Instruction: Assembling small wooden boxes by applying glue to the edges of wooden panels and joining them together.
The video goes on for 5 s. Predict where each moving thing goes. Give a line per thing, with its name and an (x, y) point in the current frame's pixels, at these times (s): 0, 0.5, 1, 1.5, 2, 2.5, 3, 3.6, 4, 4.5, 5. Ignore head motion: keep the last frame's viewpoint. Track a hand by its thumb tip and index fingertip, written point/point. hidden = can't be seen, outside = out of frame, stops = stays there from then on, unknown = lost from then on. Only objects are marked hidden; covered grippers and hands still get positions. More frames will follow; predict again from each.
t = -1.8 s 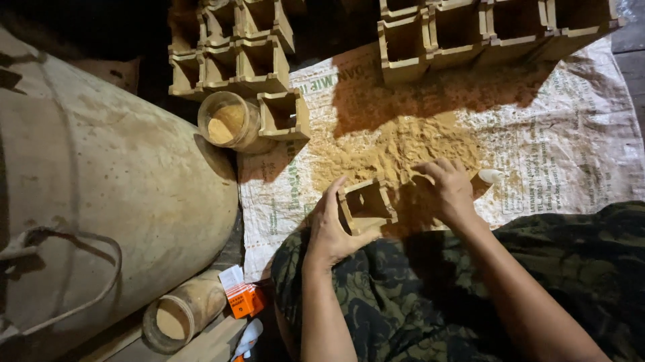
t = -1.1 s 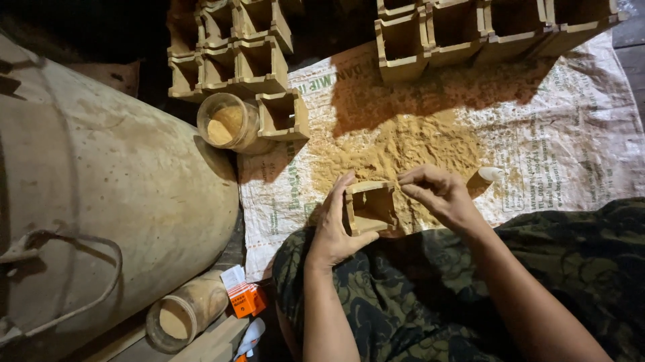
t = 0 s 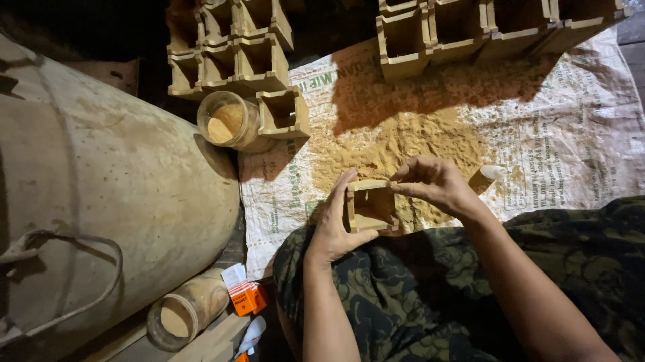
small open wooden box: (372, 207) (372, 208) (373, 206) (386, 207) (378, 206) (378, 207) (377, 208) (379, 208) (376, 208) (366, 196) (363, 189)
left hand: (381, 234)/(357, 176) (381, 234)/(357, 174) (381, 232)/(358, 175) (390, 229)/(373, 178) (394, 229)/(376, 178) (392, 230)/(374, 181) (392, 231)/(376, 184) (390, 234)/(373, 183) (388, 230)/(366, 181) (383, 224)/(347, 166) (385, 214)/(343, 160)
right hand: (395, 193)/(396, 176) (390, 188)/(393, 172) (407, 182)/(410, 183) (398, 183)/(402, 183) (383, 187)/(380, 188) (393, 202)/(379, 195) (395, 199)/(376, 192) (399, 202)/(378, 192) (397, 201)/(369, 196) (418, 199)/(419, 193) (415, 192)/(415, 187)

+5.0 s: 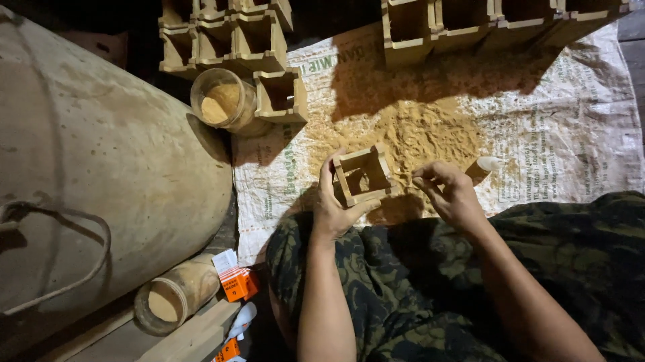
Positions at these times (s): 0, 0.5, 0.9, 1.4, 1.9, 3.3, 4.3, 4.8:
small open wooden box: (363, 176) (365, 176) (367, 178) (366, 178) (365, 177) (378, 176) stops
left hand: (385, 201)/(343, 146) (388, 206)/(350, 153) (383, 205)/(347, 151) (380, 208)/(347, 152) (380, 203)/(332, 150) (378, 198)/(354, 157) (385, 204)/(351, 148) (386, 207)/(356, 150)
right hand: (414, 182)/(414, 177) (400, 190)/(400, 188) (397, 195)/(402, 193) (399, 187)/(396, 180) (423, 183)/(419, 174) (381, 203)/(374, 204) (420, 186)/(424, 179) (426, 190)/(428, 187)

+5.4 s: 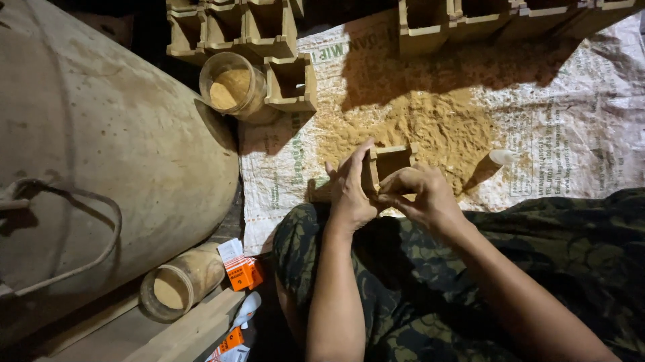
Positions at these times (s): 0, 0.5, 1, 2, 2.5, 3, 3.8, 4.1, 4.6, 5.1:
small white glue bottle: (499, 159) (499, 159) (499, 159) (499, 159) (499, 159) (497, 166) (443, 205) stops
right hand: (380, 198)/(385, 196) (373, 200)/(379, 182) (375, 192)/(384, 176) (424, 182)/(427, 178) (487, 171)/(499, 168) (492, 159)/(491, 161) (445, 206)/(446, 200) stops

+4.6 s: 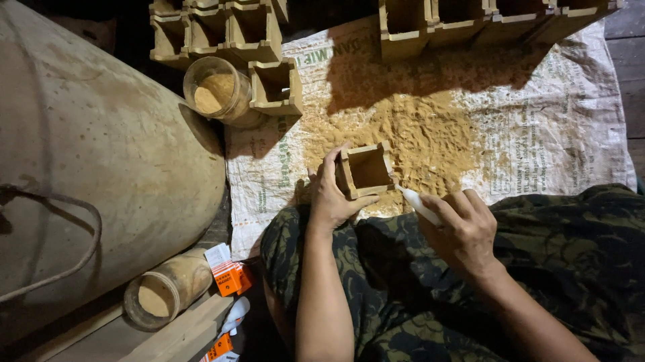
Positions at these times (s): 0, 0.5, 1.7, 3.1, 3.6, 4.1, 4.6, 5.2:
small open wooden box: (366, 171) (365, 172) (373, 178) (379, 182) (375, 175) (375, 174) (374, 174) (343, 165)
small white glue bottle: (422, 205) (424, 205) (420, 175) (390, 177) (404, 197) (387, 213) (391, 212) (496, 163)
left hand: (381, 197)/(346, 144) (380, 196)/(346, 144) (379, 208)/(357, 148) (386, 204)/(365, 153) (376, 200)/(356, 147) (376, 197)/(354, 149) (380, 201)/(355, 146) (321, 162)/(337, 162)
right hand: (422, 207)/(425, 204) (427, 208)/(426, 203) (422, 172)/(423, 173) (401, 176)/(399, 170) (410, 194)/(412, 190) (402, 211)/(394, 201) (410, 208)/(401, 202) (492, 161)/(507, 153)

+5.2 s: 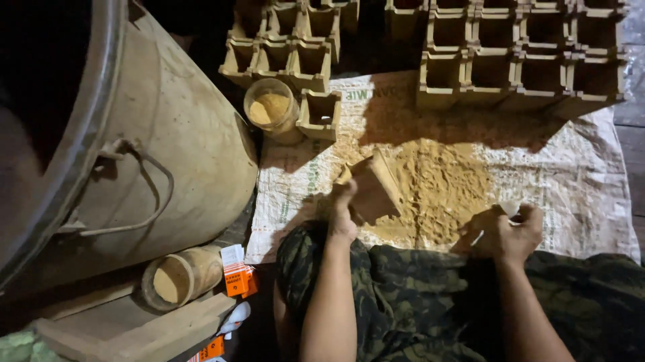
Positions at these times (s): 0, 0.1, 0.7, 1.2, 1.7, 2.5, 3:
small open wooden box: (371, 188) (363, 187) (355, 185) (373, 185) (383, 197) (390, 192) (405, 190)
small white glue bottle: (510, 211) (509, 210) (503, 211) (487, 208) stops
left hand: (354, 181)/(364, 186) (325, 179)/(348, 171) (316, 180)/(344, 165) (388, 200)/(352, 165) (398, 206)/(382, 167) (340, 187)/(337, 165) (344, 180)/(354, 176)
right hand: (505, 213)/(519, 208) (503, 213)/(514, 212) (496, 212)/(510, 205) (510, 210)/(529, 196) (388, 209)/(398, 189) (416, 195)/(413, 195) (416, 216)/(404, 210)

